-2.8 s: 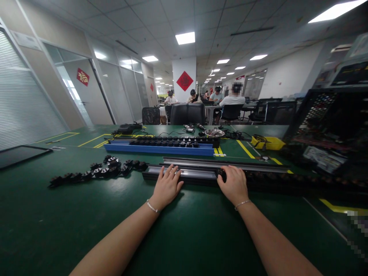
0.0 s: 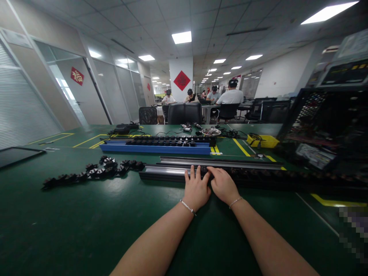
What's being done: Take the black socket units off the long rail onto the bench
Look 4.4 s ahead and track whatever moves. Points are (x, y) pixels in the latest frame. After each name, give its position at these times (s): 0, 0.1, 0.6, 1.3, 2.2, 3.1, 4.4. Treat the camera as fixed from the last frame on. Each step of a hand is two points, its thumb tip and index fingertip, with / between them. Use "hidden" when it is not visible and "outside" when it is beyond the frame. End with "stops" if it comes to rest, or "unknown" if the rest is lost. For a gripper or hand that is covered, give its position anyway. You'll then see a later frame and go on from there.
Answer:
black socket unit: (204, 170) (204, 170) (202, 170) (200, 169) (194, 169) (189, 168) (181, 168)
left hand: (209, 187)/(210, 172) (209, 186)/(210, 172) (207, 185)/(208, 172) (206, 183)/(206, 171) (199, 177)/(200, 171) (193, 175)/(194, 171) (187, 172)/(188, 170)
right hand: (215, 179)/(207, 169) (214, 179)/(207, 168) (210, 180)/(207, 170) (209, 180)/(206, 172) (209, 180)/(206, 176) stops

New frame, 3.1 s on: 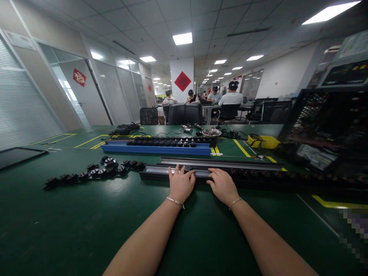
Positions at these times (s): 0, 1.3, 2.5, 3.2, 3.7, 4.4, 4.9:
black socket unit: (189, 169) (181, 168) (177, 167) (176, 168) (174, 168) (170, 168) (166, 167)
left hand: (193, 175)/(194, 171) (187, 173)/(188, 171) (181, 171)/(184, 171) (180, 170)/(182, 171) (178, 171)/(181, 172) (173, 169)/(176, 171) (170, 168)/(174, 171)

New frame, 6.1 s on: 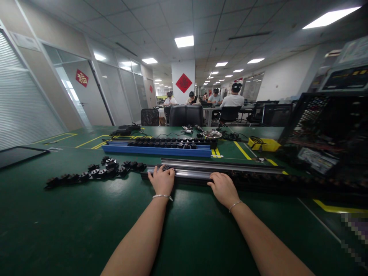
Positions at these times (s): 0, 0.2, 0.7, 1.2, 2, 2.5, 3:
black socket unit: (166, 169) (165, 169) (163, 169) (160, 169) (155, 168) (152, 168) (148, 167)
left hand: (171, 170)/(173, 170) (170, 169)/(172, 170) (169, 169)/(171, 171) (165, 169)/(168, 169) (161, 168)/(163, 169) (156, 167)/(158, 168) (154, 166)/(155, 167)

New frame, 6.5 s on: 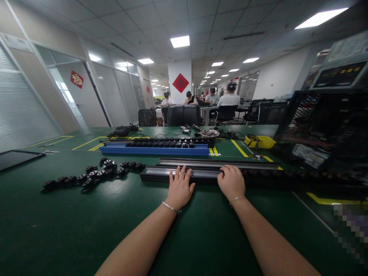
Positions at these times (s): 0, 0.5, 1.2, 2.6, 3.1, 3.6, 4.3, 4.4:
left hand: (193, 183)/(191, 170) (194, 183)/(192, 172) (195, 184)/(198, 174) stops

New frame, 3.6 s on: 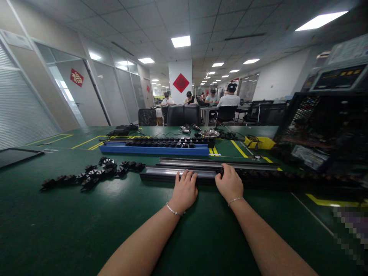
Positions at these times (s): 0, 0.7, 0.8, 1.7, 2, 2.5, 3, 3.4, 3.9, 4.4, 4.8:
black socket unit: (221, 172) (219, 172) (218, 172) (212, 171) (209, 171) (205, 171) (199, 171) (198, 171) (197, 171) (195, 170) (193, 170)
right hand: (221, 173)/(222, 165) (217, 175)/(217, 166) (216, 175)/(216, 167) (215, 176)/(213, 168) (214, 177)/(211, 169) (213, 179)/(206, 170) (213, 181)/(202, 172) (210, 183)/(202, 171) (210, 183)/(204, 172) (209, 183)/(204, 172) (209, 183)/(204, 175)

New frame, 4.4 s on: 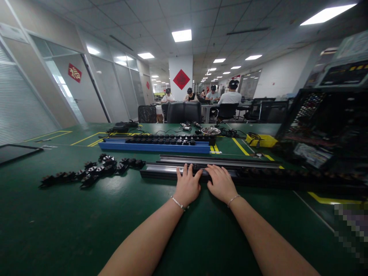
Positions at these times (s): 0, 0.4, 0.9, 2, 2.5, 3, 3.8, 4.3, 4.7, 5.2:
black socket unit: (196, 168) (195, 168) (190, 167) (190, 167) (182, 166) (176, 166) (166, 166) (160, 165) (156, 165) (152, 165)
left hand: (200, 184)/(202, 170) (199, 183)/(201, 169) (196, 182)/(197, 169) (200, 180)/(196, 168) (192, 174)/(190, 168) (183, 170)/(183, 167) (171, 167)/(172, 168) (165, 166)/(167, 167) (161, 166)/(162, 166) (157, 165)/(158, 166)

